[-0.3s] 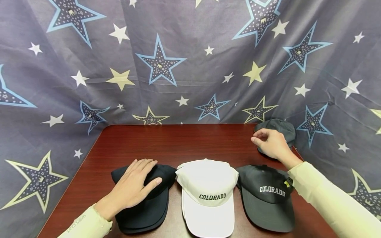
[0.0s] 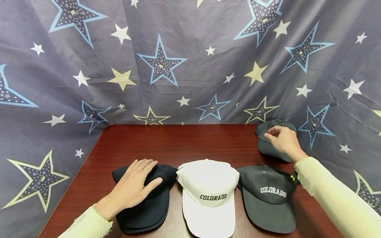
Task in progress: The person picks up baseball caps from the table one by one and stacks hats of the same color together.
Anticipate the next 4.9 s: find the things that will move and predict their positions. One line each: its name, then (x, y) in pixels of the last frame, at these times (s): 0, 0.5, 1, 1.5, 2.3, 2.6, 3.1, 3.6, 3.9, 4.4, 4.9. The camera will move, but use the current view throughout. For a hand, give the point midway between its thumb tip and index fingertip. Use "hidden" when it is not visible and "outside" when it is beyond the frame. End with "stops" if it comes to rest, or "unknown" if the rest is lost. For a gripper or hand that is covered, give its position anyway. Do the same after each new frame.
dark gray Colorado baseball cap: (276, 139) (276, 139) (276, 140) (275, 139) (274, 149) (275, 149) (279, 143) (283, 141) (284, 148) (288, 167) (284, 186)
right hand: (260, 133) (270, 129) (271, 130) (269, 132) (269, 136) (272, 134) (280, 127) (285, 124) (285, 128) (286, 143) (279, 161)

